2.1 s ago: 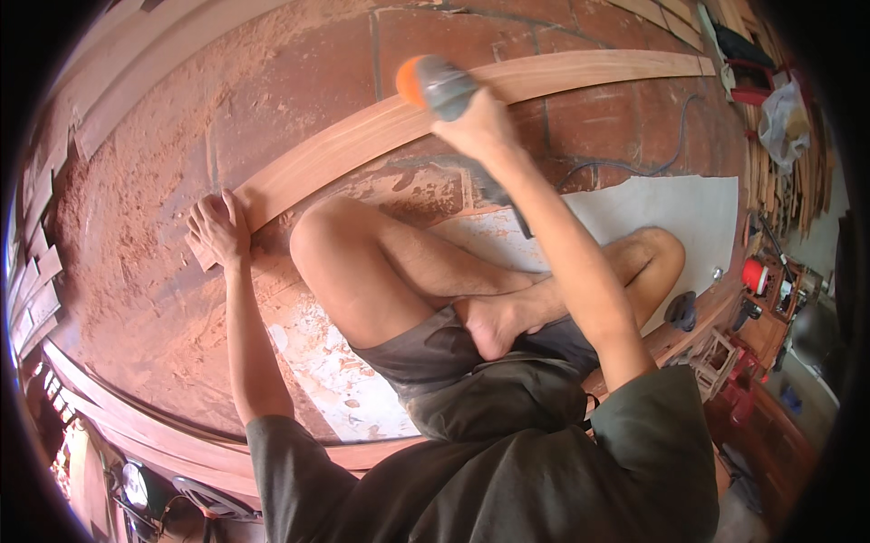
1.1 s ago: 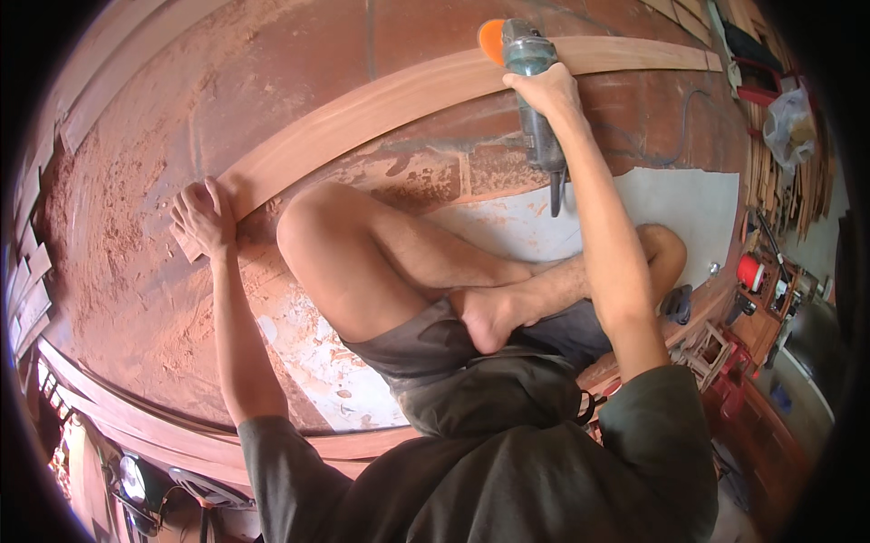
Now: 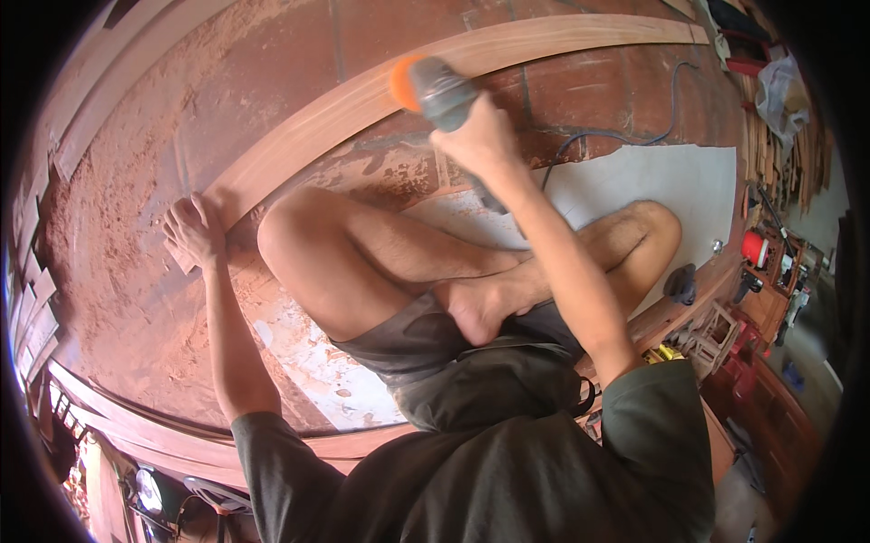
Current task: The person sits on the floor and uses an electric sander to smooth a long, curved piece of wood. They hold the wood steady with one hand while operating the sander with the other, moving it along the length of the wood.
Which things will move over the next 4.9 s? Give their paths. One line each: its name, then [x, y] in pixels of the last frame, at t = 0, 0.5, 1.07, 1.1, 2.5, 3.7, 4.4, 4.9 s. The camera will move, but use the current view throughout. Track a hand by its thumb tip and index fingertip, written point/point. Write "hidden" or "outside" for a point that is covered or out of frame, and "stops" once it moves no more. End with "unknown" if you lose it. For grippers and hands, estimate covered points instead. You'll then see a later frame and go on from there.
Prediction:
electric sander with orange disc: [459, 129] [460, 129] [483, 126] [491, 126] [545, 89] [533, 65] [454, 65] [443, 64]
long wooden plank: [381, 94] [384, 90] [397, 89] [396, 90] [419, 67] [460, 39] [480, 30] [483, 36]
left hand: [200, 192]/[185, 199] [198, 193]/[185, 200] [198, 197]/[188, 203] [199, 197]/[188, 203] [226, 181]/[193, 184] [282, 143]/[249, 120] [276, 146]/[246, 123] [285, 146]/[251, 118]
right hand: [445, 134]/[476, 106] [448, 137]/[476, 110] [470, 126]/[495, 110] [478, 125]/[501, 109] [523, 85]/[544, 76] [506, 61]/[533, 53] [435, 68]/[464, 48] [422, 75]/[453, 46]

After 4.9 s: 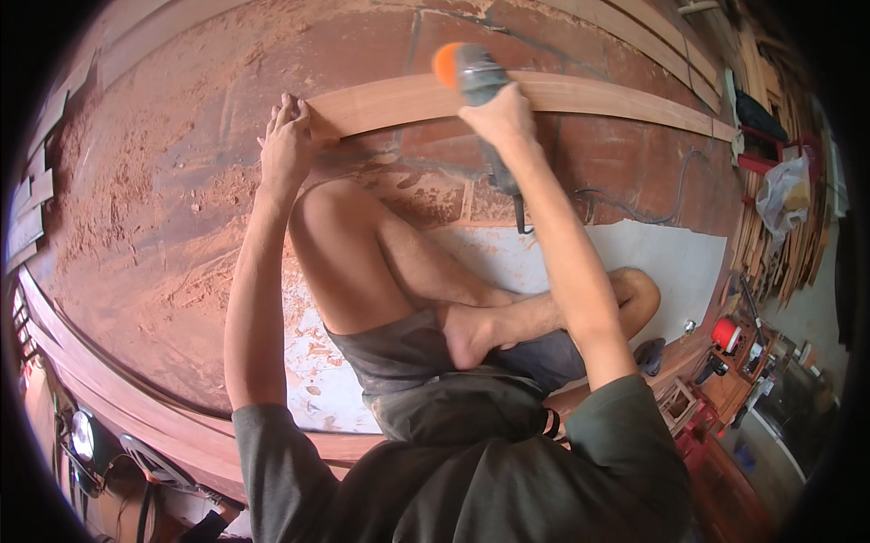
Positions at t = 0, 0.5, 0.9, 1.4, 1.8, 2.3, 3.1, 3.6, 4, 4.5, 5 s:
electric sander with orange disc: [489, 109] [506, 115] [491, 101] [494, 110] [513, 137] [561, 149] [501, 129] [506, 130] [476, 115] [430, 111] [402, 112]
long wooden plank: [530, 92] [535, 89] [543, 90] [541, 90] [541, 89] [517, 91] [527, 84] [536, 86] [523, 84] stops
left hand: [324, 139]/[301, 102] [331, 142]/[301, 103] [331, 140]/[301, 101] [332, 141]/[302, 100] [322, 134]/[297, 101] [313, 134]/[297, 101] [309, 135]/[300, 104] [306, 136]/[304, 104] [302, 136]/[305, 116] [308, 139]/[305, 133] [310, 143]/[309, 132]
right hand: [469, 113]/[502, 94] [481, 115]/[507, 101] [464, 101]/[505, 82] [469, 109]/[505, 91] [487, 136]/[524, 122] [538, 139]/[560, 139] [483, 128]/[525, 115] [483, 132]/[527, 113] [449, 117]/[498, 91] [408, 117]/[454, 82] [382, 122]/[422, 89]

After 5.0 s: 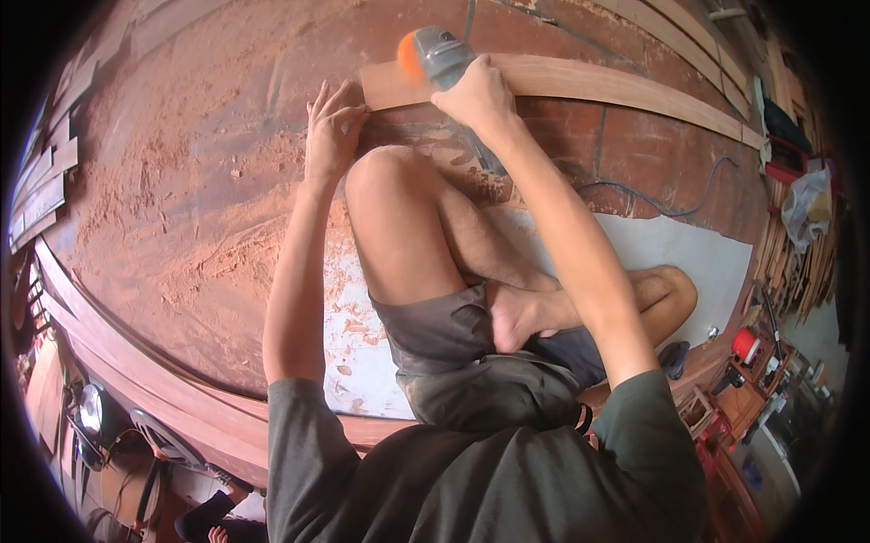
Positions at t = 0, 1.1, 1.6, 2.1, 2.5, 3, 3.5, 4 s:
electric sander with orange disc: [459, 92] [458, 98] [480, 98] [561, 103] [538, 123] [543, 117] [480, 114] [480, 100]
left hand: [364, 116]/[363, 105] [369, 134]/[368, 117] [369, 135]/[368, 118] [318, 107]/[311, 105] [374, 109]/[375, 112] [346, 91]/[340, 89] [236, 141]/[246, 126] [241, 127]/[246, 111]
right hand: [441, 99]/[479, 72] [440, 103]/[477, 71] [461, 106]/[496, 78] [542, 100]/[571, 88] [519, 126]/[557, 102] [516, 115]/[536, 111] [457, 115]/[492, 94] [455, 113]/[493, 83]

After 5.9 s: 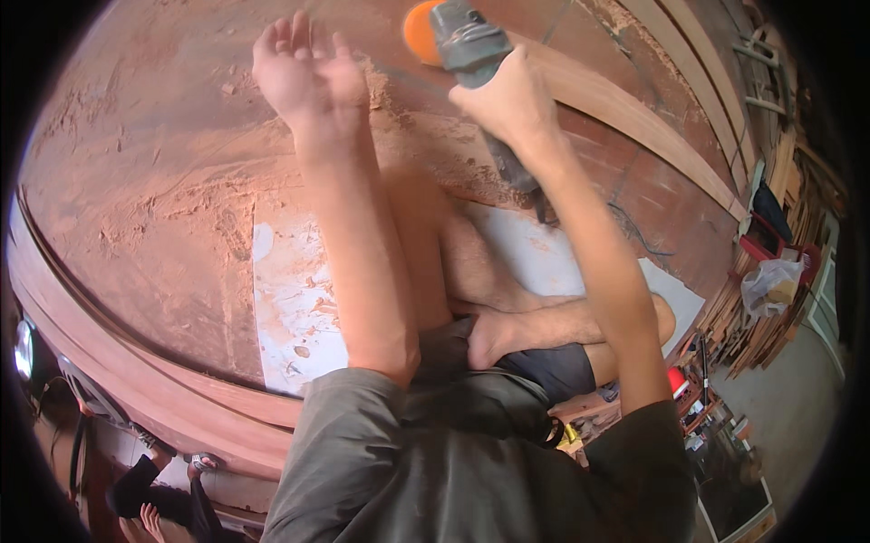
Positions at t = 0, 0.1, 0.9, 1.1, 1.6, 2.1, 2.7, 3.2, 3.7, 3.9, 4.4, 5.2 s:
electric sander with orange disc: [489, 84] [489, 77] [494, 85] [516, 82] [538, 89] [552, 122] [477, 88] [593, 138] [523, 119] [583, 150] [530, 104] [583, 139]
left hand: [267, 36]/[275, 27] [278, 25]/[281, 16] [260, 36]/[267, 36] [265, 40]/[271, 33] [264, 39]/[271, 28] [253, 43]/[265, 32] [275, 41]/[286, 32] [290, 16]/[297, 11] outside outside/[378, 2] outside/[393, 4] [417, 15]/[399, 8]
right hand: [462, 85]/[510, 53] [466, 81]/[510, 50] [472, 89]/[520, 64] [492, 84]/[539, 61] [511, 93]/[552, 71] [529, 125]/[568, 111] [465, 95]/[503, 72] [575, 128]/[601, 128] [512, 123]/[550, 107] [567, 142]/[599, 142] [519, 109]/[564, 92] [572, 136]/[606, 135]

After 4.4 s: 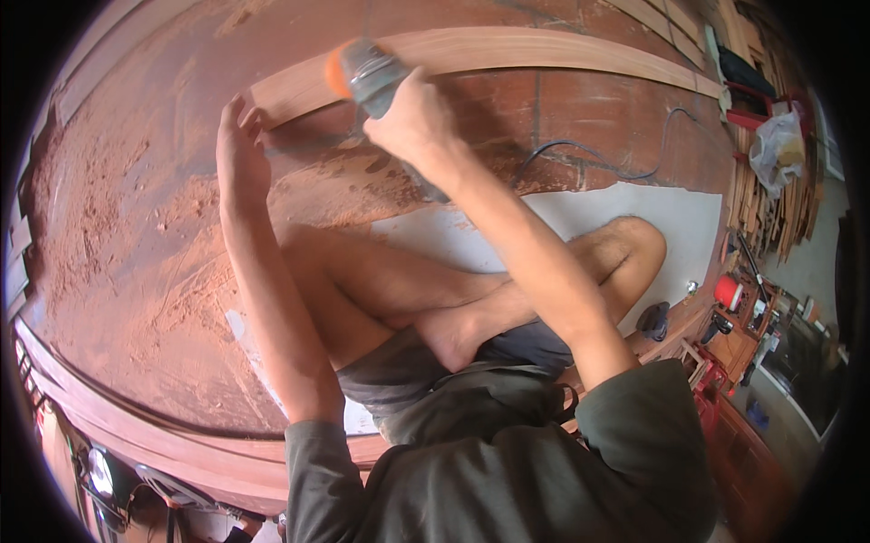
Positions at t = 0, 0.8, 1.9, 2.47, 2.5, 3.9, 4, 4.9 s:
electric sander with orange disc: [391, 109] [472, 107] [386, 71] [366, 76] [361, 77] [394, 83] [373, 85] [488, 100]
long wooden plank: [489, 48] [498, 48] [492, 49] [492, 49] [492, 49] [492, 49] [492, 49] [508, 47]
left hand: [235, 98]/[242, 96] [253, 100]/[249, 96] [272, 114]/[259, 104] [256, 115]/[244, 116] [253, 116]/[241, 119] [258, 114]/[278, 113] [269, 106]/[261, 105] [352, 95]/[327, 54]
right hand: [380, 122]/[423, 76] [454, 112]/[499, 89] [358, 85]/[413, 38] [343, 90]/[394, 39] [339, 92]/[387, 40] [383, 91]/[402, 73] [366, 98]/[396, 63] [478, 112]/[505, 90]

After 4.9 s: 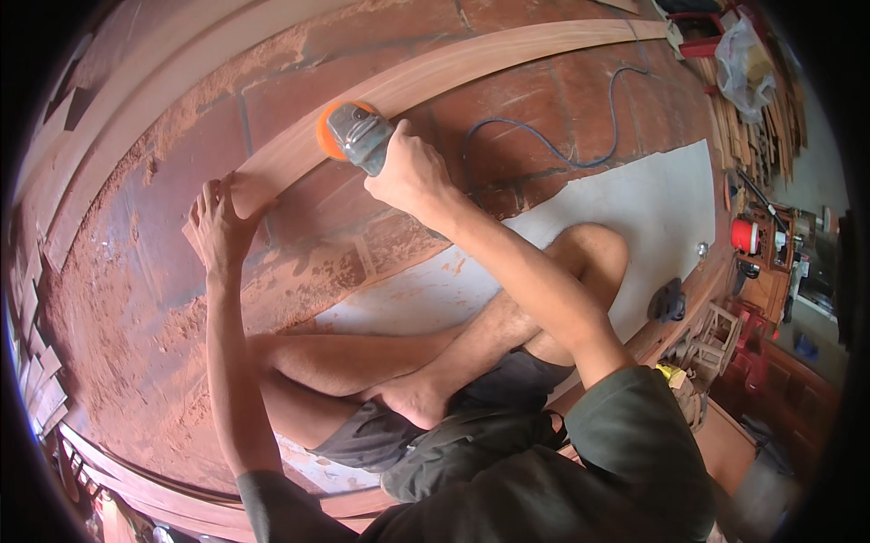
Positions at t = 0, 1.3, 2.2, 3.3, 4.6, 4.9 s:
electric sander with orange disc: [386, 160] [579, 147] [607, 161] [614, 149] [592, 154] [610, 149]
long wooden plank: [412, 81] [368, 141] [302, 192] [261, 210] [299, 437] [247, 449]
left hand: [268, 203]/[233, 175] [235, 281]/[198, 246] [306, 206]/[283, 198] [230, 213]/[220, 247] [270, 433]/[254, 433] [231, 432]/[228, 438]
right hand: [379, 178]/[402, 140] [577, 120]/[569, 123] [623, 131]/[606, 132] [623, 123]/[604, 126] [604, 123]/[576, 133] [622, 121]/[599, 123]

